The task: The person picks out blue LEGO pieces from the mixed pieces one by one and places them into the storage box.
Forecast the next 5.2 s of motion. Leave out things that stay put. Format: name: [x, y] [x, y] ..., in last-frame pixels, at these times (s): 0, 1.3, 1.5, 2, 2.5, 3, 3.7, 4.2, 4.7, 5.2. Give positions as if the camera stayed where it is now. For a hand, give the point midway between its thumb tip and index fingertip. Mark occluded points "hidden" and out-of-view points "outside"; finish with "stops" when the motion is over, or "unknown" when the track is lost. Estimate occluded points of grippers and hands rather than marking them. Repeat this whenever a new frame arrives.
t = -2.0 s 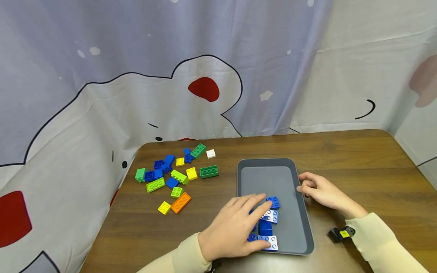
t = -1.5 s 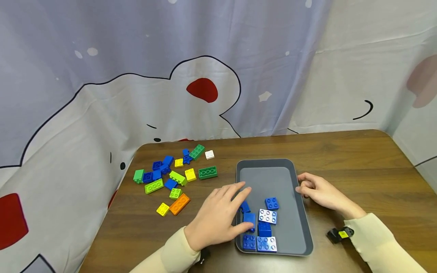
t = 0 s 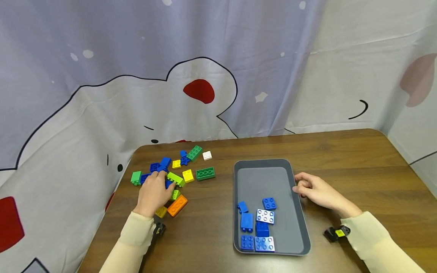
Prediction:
blue square brick: [169, 184] [164, 183] [165, 183] [166, 183] [167, 181] [199, 185] [244, 199] [255, 207] [256, 197] [256, 197]
left hand: [169, 178] [164, 178] [166, 179] [168, 182] [170, 178] [203, 182] [245, 198] [258, 207] [252, 201] [219, 177]

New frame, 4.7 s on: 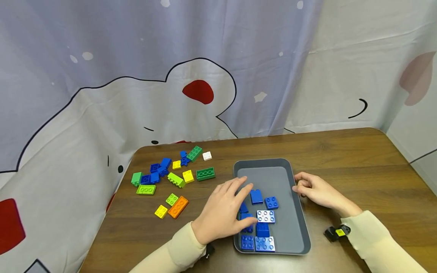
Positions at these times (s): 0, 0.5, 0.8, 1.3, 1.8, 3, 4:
blue square brick: [163, 171] [163, 171] [163, 171] [164, 171] [166, 171] [167, 178] [226, 180]
left hand: [252, 201] [219, 177] [198, 166] [173, 164] [166, 168] [168, 175] [228, 177]

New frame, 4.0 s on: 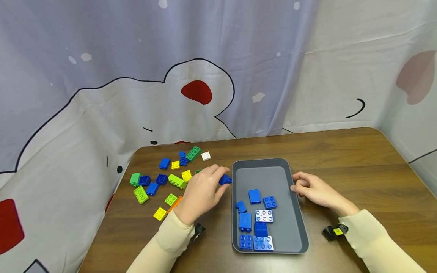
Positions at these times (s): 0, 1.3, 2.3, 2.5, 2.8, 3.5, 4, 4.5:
blue square brick: [225, 180] [247, 200] stops
blue square brick: [162, 179] [162, 179] [162, 179] [162, 179] [162, 179] [160, 175] [176, 176] [207, 189]
left hand: [227, 177] [252, 200] [184, 171] [174, 172] [169, 173] [163, 173] [180, 174] [210, 187]

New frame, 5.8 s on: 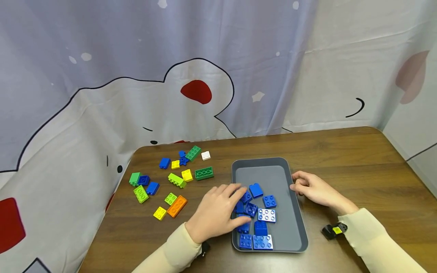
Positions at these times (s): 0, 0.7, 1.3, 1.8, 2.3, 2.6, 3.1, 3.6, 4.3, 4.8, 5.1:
blue square brick: [152, 188] [152, 188] [155, 187] [156, 186] [157, 186] [166, 185] [211, 190] [248, 205] [270, 223] [275, 234] [289, 240]
left hand: [246, 202] [203, 186] [170, 182] [160, 184] [159, 183] [168, 181] [213, 187] [250, 204] [271, 225] [276, 228] [261, 218]

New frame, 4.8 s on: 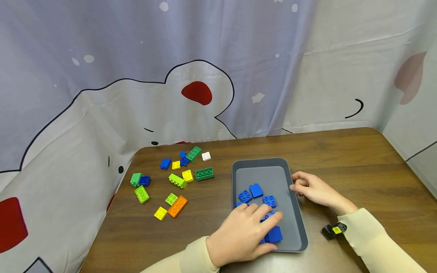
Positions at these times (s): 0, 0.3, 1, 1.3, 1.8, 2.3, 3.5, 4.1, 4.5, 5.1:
blue square brick: [274, 234] [289, 240] stops
blue square brick: [145, 180] [145, 180] [145, 180] [145, 180] hidden hidden [196, 180] [246, 202] [261, 212] [276, 231]
left hand: [275, 228] [261, 218] [210, 184] [191, 175] [161, 171] [148, 176] [195, 176] [247, 198] [262, 210] [274, 228]

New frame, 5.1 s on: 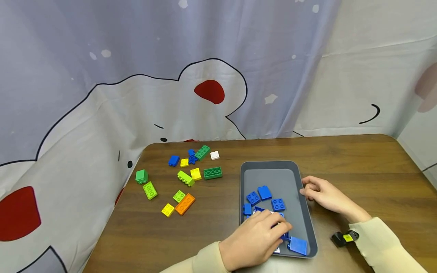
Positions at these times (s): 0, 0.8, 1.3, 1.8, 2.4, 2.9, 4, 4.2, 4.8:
blue star-shaped piece: [193, 159] [193, 159] [193, 159] [194, 160] [194, 160] [201, 158] [251, 182] stops
left hand: [283, 232] [268, 212] [217, 166] [195, 152] [191, 158] [198, 157] [247, 178] [250, 180] [233, 167]

